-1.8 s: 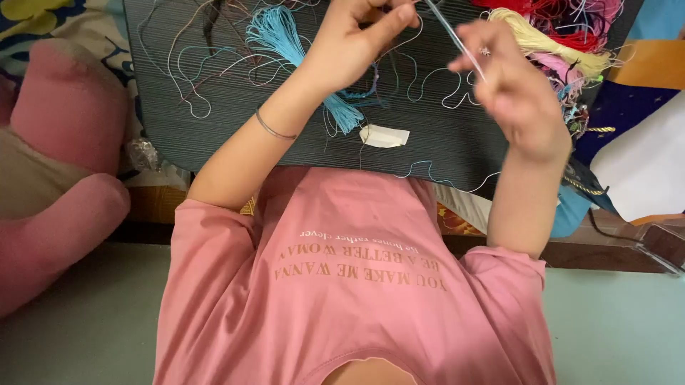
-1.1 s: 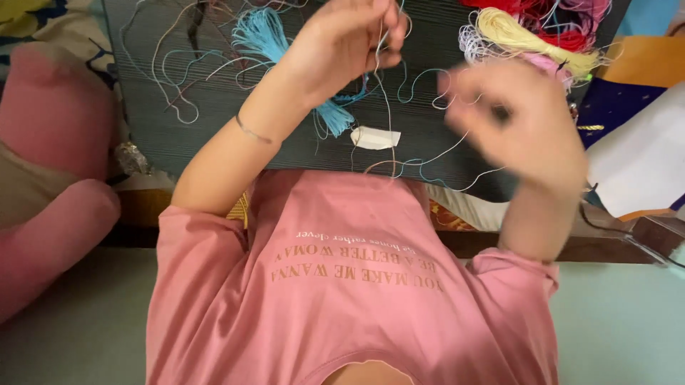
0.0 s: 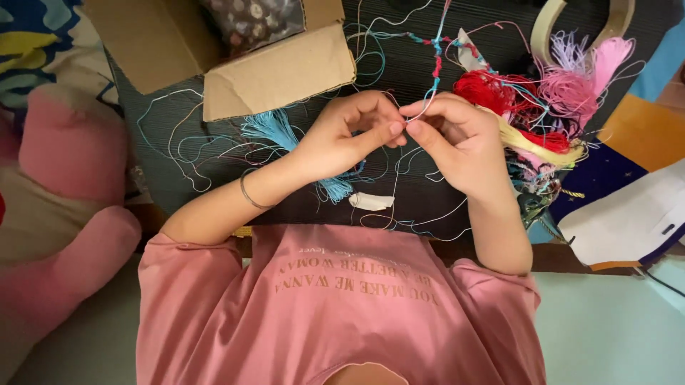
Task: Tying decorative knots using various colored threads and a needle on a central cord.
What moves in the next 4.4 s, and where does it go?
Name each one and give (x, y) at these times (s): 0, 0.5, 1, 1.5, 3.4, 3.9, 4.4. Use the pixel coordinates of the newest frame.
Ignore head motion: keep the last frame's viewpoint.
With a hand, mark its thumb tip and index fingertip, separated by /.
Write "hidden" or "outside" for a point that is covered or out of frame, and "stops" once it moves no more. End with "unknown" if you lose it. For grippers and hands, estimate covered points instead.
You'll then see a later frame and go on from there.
red and blue knotted cord with loose strands: (435, 81) (422, 86) (424, 83) (430, 73) (452, 98) (452, 101) (434, 79)
left hand: (402, 127)/(399, 132) (399, 148)/(393, 152) (403, 133)/(406, 101) (411, 100)/(421, 93) (422, 134)/(430, 129) (422, 136)/(430, 132) (417, 113)/(423, 112)
right hand: (408, 125)/(404, 110) (430, 87)/(420, 82) (440, 88)/(432, 86) (473, 61)/(480, 21) outside outside unknown

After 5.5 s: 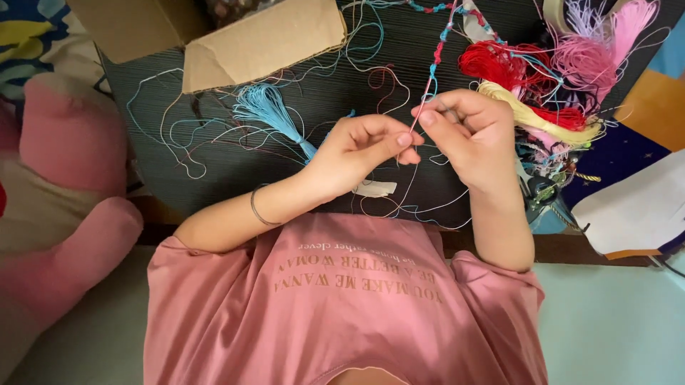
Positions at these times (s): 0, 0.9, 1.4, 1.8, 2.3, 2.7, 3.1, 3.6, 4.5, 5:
red and blue knotted cord with loose strands: (433, 71) (430, 68) (435, 69) (440, 69) (435, 68) (429, 67) (429, 69) (427, 91) (406, 109) (437, 140)
left hand: (409, 139)/(421, 141) (414, 102)/(416, 106) (416, 105)/(421, 109) (416, 105)/(423, 108) (413, 103)/(417, 109) (415, 105)/(418, 110) (413, 102)/(412, 107) (408, 122)/(402, 125) (400, 124)/(393, 126) (402, 148)/(404, 146)
right hand: (423, 112)/(421, 110) (436, 98)/(433, 101) (475, 58)/(469, 60) (486, 43)/(483, 50) (489, 31)/(486, 36) (470, 59)/(470, 28) (452, 60)/(446, 78) (447, 89)/(438, 100) (417, 104)/(416, 106) (467, 220)/(466, 209)

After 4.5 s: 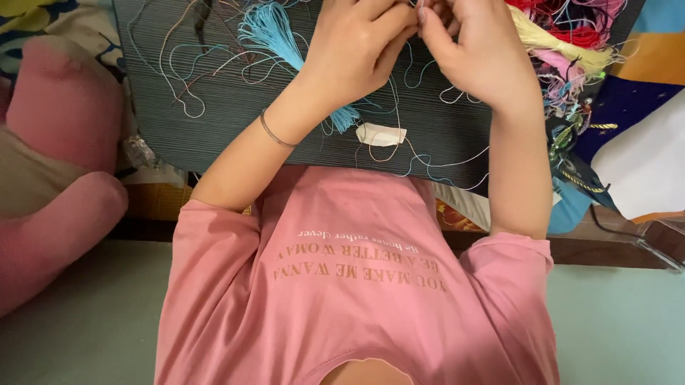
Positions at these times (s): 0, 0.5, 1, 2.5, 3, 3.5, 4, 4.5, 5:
red and blue knotted cord with loose strands: (415, 6) (451, 17) (431, 11) (413, 16) (411, 18) (420, 11) outside (459, 17) (433, 9)
left hand: (410, 15)/(403, 22) (415, 28)/(415, 40) (386, 8)/(394, 19) (396, 43)/(407, 49) (396, 40)/(399, 51) (402, 46)/(405, 57) (437, 3)/(456, 3) (445, 70)/(452, 80) (429, 48)/(423, 62)
right hand: (425, 10)/(424, 12) (488, 108)/(483, 115) (583, 173)/(563, 171) unknown

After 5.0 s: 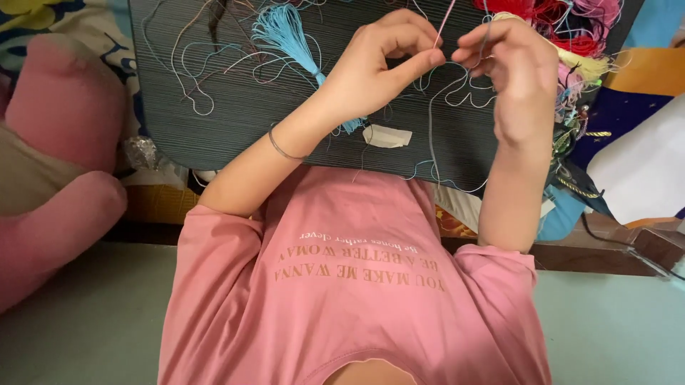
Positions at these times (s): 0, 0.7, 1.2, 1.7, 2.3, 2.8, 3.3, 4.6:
red and blue knotted cord with loose strands: (445, 19) (460, 26) (450, 25) (443, 24) (447, 25) (445, 21) (448, 16) outside
left hand: (442, 56)/(435, 69) (442, 56)/(436, 60) (422, 37)/(413, 59) (433, 58)/(434, 71) (433, 57)/(436, 68) (434, 57)/(439, 67) (428, 52)/(432, 64) (420, 50)/(428, 63)
right hand: (500, 46)/(467, 41) (478, 52)/(463, 54) (442, 50)/(440, 49) (469, 149)/(468, 154) (487, 7)/(474, 18) outside outside/(564, 11) outside

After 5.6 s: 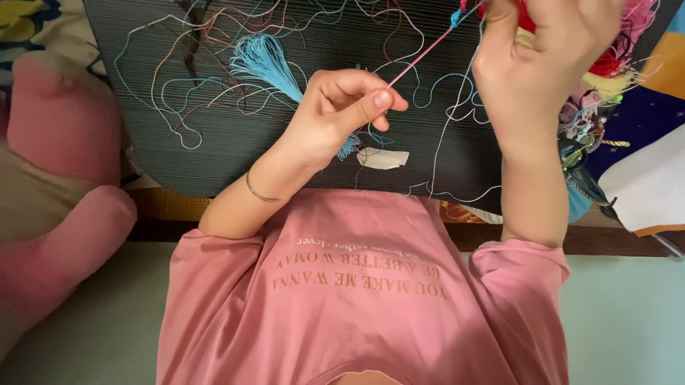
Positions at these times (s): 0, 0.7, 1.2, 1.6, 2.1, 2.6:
red and blue knotted cord with loose strands: (449, 26) (430, 53) (459, 58) (459, 84) (450, 73) (459, 82)
left hand: (391, 96)/(400, 106) (408, 103)/(418, 65) (449, 79)/(463, 80) (441, 138)/(440, 157) (415, 95)/(407, 108) (411, 110)/(415, 122)

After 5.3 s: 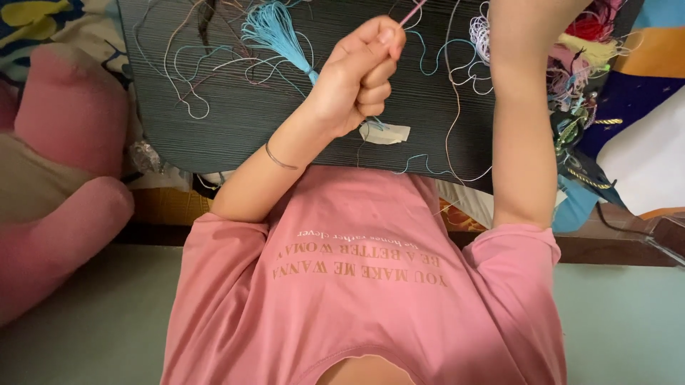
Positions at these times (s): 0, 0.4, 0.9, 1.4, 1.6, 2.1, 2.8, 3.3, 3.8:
red and blue knotted cord with loose strands: (415, 11) (438, 27) (439, 33) (400, 5) (374, 46) (381, 41) (372, 42) (354, 31) (415, 47)
left hand: (390, 32)/(389, 60) (390, 101)/(393, 124) (376, 108)/(400, 82) (394, 36)/(403, 36) (337, 8)/outside (307, 10)/outside (304, 11)/(322, 13) (309, 10)/(324, 16) (397, 92)/(409, 91)

